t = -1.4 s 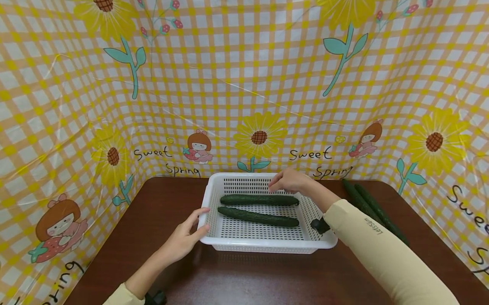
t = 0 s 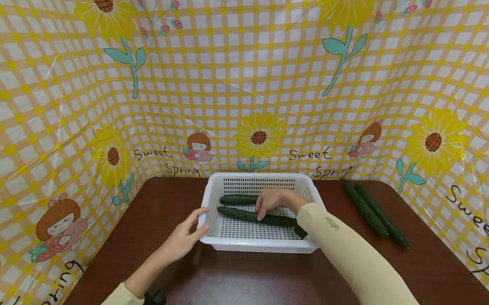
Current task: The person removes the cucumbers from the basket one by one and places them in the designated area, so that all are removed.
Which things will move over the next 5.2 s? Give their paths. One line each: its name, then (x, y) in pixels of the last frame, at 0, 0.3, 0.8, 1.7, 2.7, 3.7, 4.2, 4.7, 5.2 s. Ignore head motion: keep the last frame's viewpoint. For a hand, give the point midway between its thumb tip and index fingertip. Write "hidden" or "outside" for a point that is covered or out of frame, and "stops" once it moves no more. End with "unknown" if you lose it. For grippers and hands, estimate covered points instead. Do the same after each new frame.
dark green cucumber: (258, 218) (258, 218) (256, 213) (256, 214) (257, 213) (258, 206) (259, 200) (267, 192) (287, 183)
right hand: (269, 215) (271, 218) (270, 213) (274, 212) (276, 213) (275, 206) (275, 200) (283, 193) (301, 185)

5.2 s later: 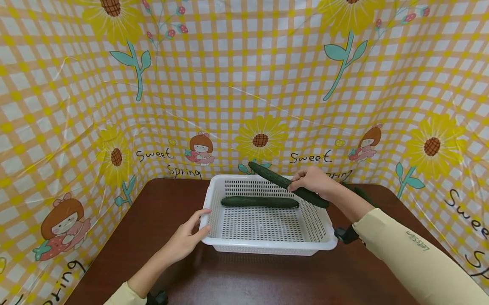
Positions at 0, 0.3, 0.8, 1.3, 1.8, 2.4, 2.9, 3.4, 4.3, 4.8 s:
dark green cucumber: (289, 185) (303, 180) (325, 179) (339, 187) (349, 197) (351, 205) (353, 210) stops
right hand: (302, 188) (314, 184) (332, 183) (347, 191) (360, 202) (363, 209) (364, 214) (364, 216) (360, 204) (349, 193)

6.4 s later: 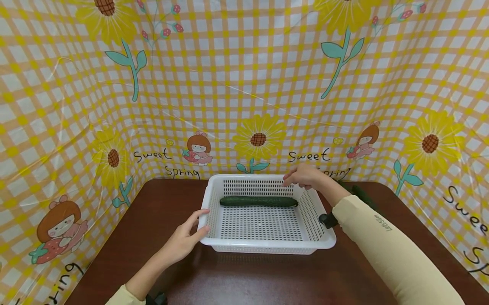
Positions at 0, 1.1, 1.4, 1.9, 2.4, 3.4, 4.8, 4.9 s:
right hand: (295, 182) (282, 193) (282, 195) (284, 202) (284, 203) (284, 207) (287, 205) (287, 204)

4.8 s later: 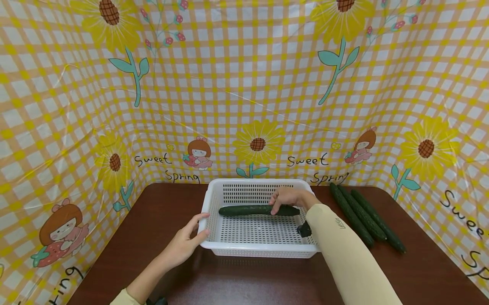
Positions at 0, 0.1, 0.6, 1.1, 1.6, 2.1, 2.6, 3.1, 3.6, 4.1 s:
dark green cucumber: (259, 210) (260, 209) (260, 206) (262, 198) (264, 190) (267, 186) (276, 180) (290, 175) (308, 173) (322, 178)
right hand: (286, 209) (286, 207) (286, 205) (288, 198) (286, 191) (290, 188) (296, 185) (312, 181) (325, 181) (338, 186)

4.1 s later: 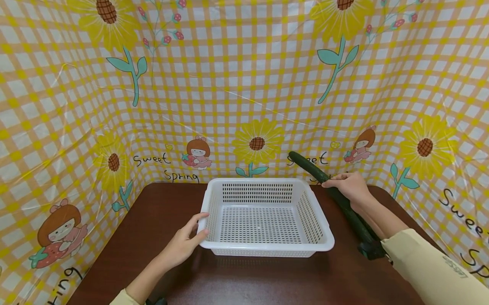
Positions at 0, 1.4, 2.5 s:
dark green cucumber: (322, 177) (340, 205) (339, 212)
right hand: (338, 185) (352, 211) (352, 219)

